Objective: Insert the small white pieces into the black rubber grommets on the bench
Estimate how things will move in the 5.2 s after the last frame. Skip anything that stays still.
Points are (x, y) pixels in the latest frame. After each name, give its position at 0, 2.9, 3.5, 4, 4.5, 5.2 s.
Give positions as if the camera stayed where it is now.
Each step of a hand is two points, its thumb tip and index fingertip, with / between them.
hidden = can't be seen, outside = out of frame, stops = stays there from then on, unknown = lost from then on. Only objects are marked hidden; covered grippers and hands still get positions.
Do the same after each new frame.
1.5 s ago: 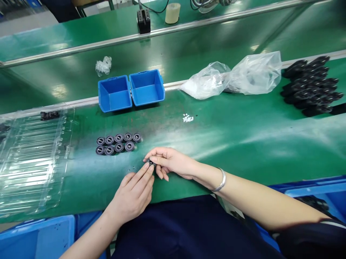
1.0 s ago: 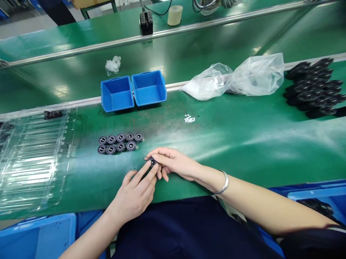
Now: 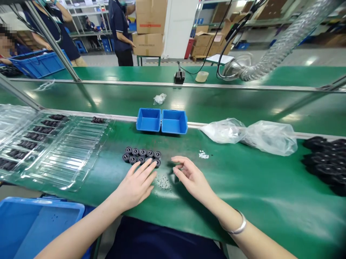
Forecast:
bunch of small black inserts: hidden hidden (125, 190) (123, 184) (132, 182) (133, 181)
left hand: (152, 185)/(156, 173) (139, 200)/(137, 179) (131, 197)/(132, 183) (130, 189)/(124, 173) (138, 183)/(135, 176) (139, 182)/(138, 177)

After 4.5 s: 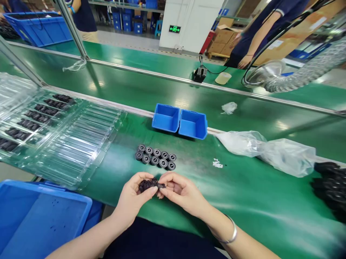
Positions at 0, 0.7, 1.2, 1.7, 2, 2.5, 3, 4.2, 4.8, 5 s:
bunch of small black inserts: (149, 186) (147, 182) (147, 183) (154, 191) (156, 190) (152, 188) (153, 185) (150, 179) (151, 180) (153, 184)
small black round insert: hidden hidden hidden hidden hidden (176, 163) (173, 163) hidden hidden (169, 163)
left hand: (156, 188)/(151, 179) (153, 185)/(151, 178) (153, 185)/(152, 180) (160, 196)/(156, 185) (159, 196)/(156, 186) (158, 188)/(155, 183) (156, 186)/(155, 181) (152, 182)/(154, 178) (153, 182)/(153, 175) (156, 189)/(153, 175)
right hand: (163, 192)/(161, 187) (176, 158)/(171, 154) (175, 159)/(172, 150) (161, 203)/(154, 186) (161, 201)/(157, 188) (175, 167)/(172, 161) (175, 168)/(171, 159) (168, 156)/(162, 151) (164, 162)/(161, 150) (155, 196)/(152, 174)

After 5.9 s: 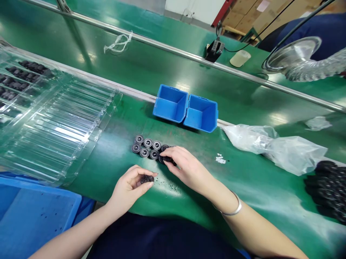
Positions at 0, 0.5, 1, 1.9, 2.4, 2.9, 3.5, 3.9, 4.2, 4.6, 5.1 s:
bunch of small black inserts: (146, 179) (147, 179) (145, 178) (145, 173) (145, 173) (146, 177) (143, 173) (141, 172) (141, 172) (142, 173) hidden
left hand: (151, 183)/(152, 177) (150, 183)/(151, 177) (150, 183)/(148, 173) (148, 178)/(149, 171) (148, 178)/(149, 170) (148, 181)/(145, 167) (147, 177)/(147, 173) (145, 175)/(146, 173) (146, 175)/(148, 172) (145, 177)/(147, 174) (142, 179)/(143, 172)
right hand: (167, 162)/(161, 157) (161, 178)/(159, 158) (159, 178)/(155, 171) (157, 146)/(151, 142) (158, 159)/(152, 145) (153, 178)/(149, 172) (158, 158)/(151, 153) (158, 158)/(153, 153) (157, 157)/(152, 153) (157, 163)/(154, 151) (153, 158)/(149, 154)

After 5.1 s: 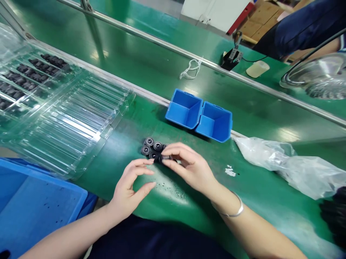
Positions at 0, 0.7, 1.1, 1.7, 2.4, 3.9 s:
small black round insert: (164, 157) (159, 146) (158, 144) (160, 145) (159, 145) (156, 144)
left hand: (151, 183)/(153, 176) (148, 176)/(151, 173) stops
right hand: (165, 163)/(162, 158) (161, 149)/(154, 144) (159, 148)/(153, 143) (161, 147)/(156, 141) (160, 148)/(155, 142) (201, 154)/(194, 151)

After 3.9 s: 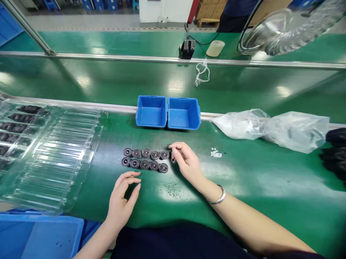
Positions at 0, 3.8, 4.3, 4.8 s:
bunch of small black inserts: hidden (36, 186) (112, 186) (121, 188)
left hand: (136, 186)/(138, 183) (56, 187)/(30, 176) (122, 193)/(112, 181) (128, 195)/(120, 180)
right hand: (175, 150)/(170, 149) (170, 151)/(168, 149) (155, 180)/(145, 169) (130, 192)/(126, 185)

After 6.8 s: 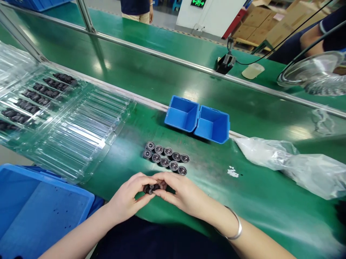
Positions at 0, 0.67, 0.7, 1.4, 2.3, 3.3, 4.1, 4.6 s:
bunch of small black inserts: (151, 189) (144, 176) (144, 176) (144, 175) (143, 172) hidden hidden hidden
left hand: (151, 194)/(157, 184) (146, 179)/(149, 177) (146, 178)/(150, 177) (146, 178)/(149, 176) (144, 175)/(146, 171) (140, 169)/(138, 168) (137, 166)/(137, 163) (147, 164)/(139, 139)
right hand: (157, 194)/(151, 183) (154, 147)/(146, 143) (154, 147)/(145, 143) (154, 146)/(148, 142) (153, 153)/(147, 141) (150, 155)/(143, 153) (192, 154)/(193, 141) (168, 177)/(171, 150)

